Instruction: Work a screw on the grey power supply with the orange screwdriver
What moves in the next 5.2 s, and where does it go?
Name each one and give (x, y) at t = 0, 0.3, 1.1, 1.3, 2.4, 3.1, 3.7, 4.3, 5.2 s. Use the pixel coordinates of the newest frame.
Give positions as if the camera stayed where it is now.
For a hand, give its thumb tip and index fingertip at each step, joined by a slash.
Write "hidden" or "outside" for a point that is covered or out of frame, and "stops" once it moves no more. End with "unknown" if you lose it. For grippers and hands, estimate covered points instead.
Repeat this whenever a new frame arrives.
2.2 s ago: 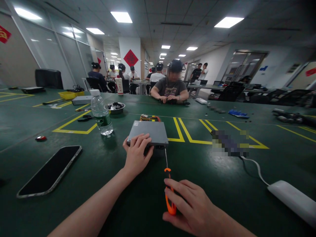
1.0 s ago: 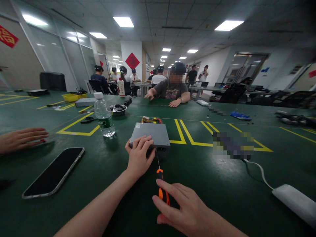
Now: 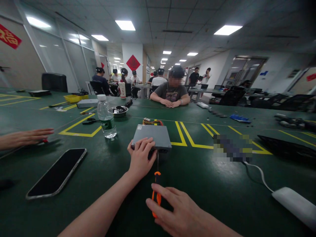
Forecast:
orange and black screwdriver: (157, 181) (158, 180) (160, 181) (157, 182) (164, 177) (164, 181) (159, 181) (173, 181) (178, 180)
right hand: (156, 218)/(151, 201) (158, 216)/(157, 205) (154, 220)/(156, 203) (155, 216)/(149, 203) (170, 198)/(160, 188) (158, 183)/(163, 187) (161, 176)/(156, 182) (168, 174)/(165, 184) (174, 176)/(171, 186)

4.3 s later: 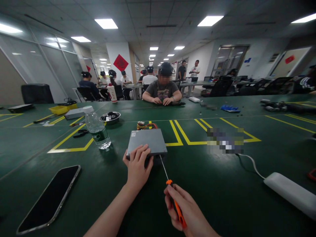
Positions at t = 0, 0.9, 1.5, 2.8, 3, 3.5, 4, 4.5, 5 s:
right hand: (166, 183)/(164, 192) (171, 183)/(170, 192) (176, 201)/(170, 186) (177, 228)/(166, 208) (176, 228)/(173, 211) (177, 230)/(173, 209) (176, 226)/(172, 209) (176, 225)/(172, 207) (175, 213)/(170, 204)

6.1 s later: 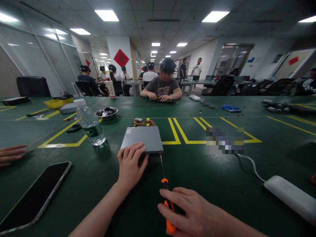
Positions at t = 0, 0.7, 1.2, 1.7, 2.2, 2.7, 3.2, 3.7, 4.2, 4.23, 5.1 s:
orange and black screwdriver: (165, 188) (167, 186) (164, 187) (165, 188) (165, 187) (165, 188) (166, 188) (166, 188) (165, 189) (165, 189) (156, 187)
right hand: (171, 233)/(162, 207) (169, 233)/(167, 211) (166, 234)/(162, 205) outside/(164, 210) (170, 216)/(160, 209) (168, 219)/(164, 214) outside/(167, 209) (168, 235)/(161, 207) outside/(162, 209) outside/(163, 209) (160, 236)/(157, 211)

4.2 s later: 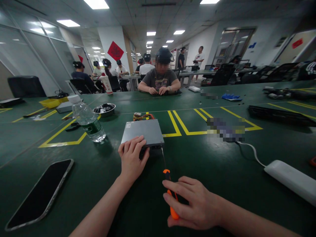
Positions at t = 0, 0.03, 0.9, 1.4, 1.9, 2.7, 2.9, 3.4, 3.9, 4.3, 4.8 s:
orange and black screwdriver: (168, 179) (168, 179) (159, 179) (155, 181) stops
right hand: (171, 224)/(165, 199) (171, 224)/(167, 199) (164, 224)/(160, 200) (159, 224)/(156, 204) (158, 226)/(158, 202) (157, 223)/(157, 204) (157, 227)/(154, 202) (158, 224)/(153, 202) (159, 224)/(153, 203) (159, 227)/(152, 202) (159, 228)/(154, 203)

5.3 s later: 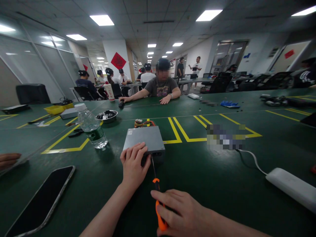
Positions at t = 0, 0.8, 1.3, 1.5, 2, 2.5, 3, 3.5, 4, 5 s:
orange and black screwdriver: (157, 188) (157, 188) (156, 187) (157, 187) (157, 186) (156, 187) (173, 190) (173, 184) (170, 186) (167, 190)
right hand: (160, 236)/(158, 212) outside/(157, 210) outside/(154, 210) outside/(158, 209) outside/(156, 209) (163, 236)/(155, 209) (184, 213)/(175, 215) (180, 225)/(174, 207) (178, 229)/(169, 208) (168, 207)/(168, 190)

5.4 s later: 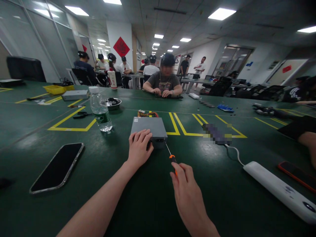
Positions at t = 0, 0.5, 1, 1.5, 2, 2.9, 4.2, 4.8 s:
orange and black screwdriver: (174, 162) (175, 162) (172, 163) (172, 164) (165, 162) (163, 161) (164, 163) (161, 167)
right hand: (174, 175)/(172, 164) (176, 176)/(173, 165) (173, 178)/(172, 166) (173, 178)/(171, 166) (168, 174)/(165, 164) (164, 176)/(161, 167) (164, 180)/(160, 165) (158, 172)/(161, 168)

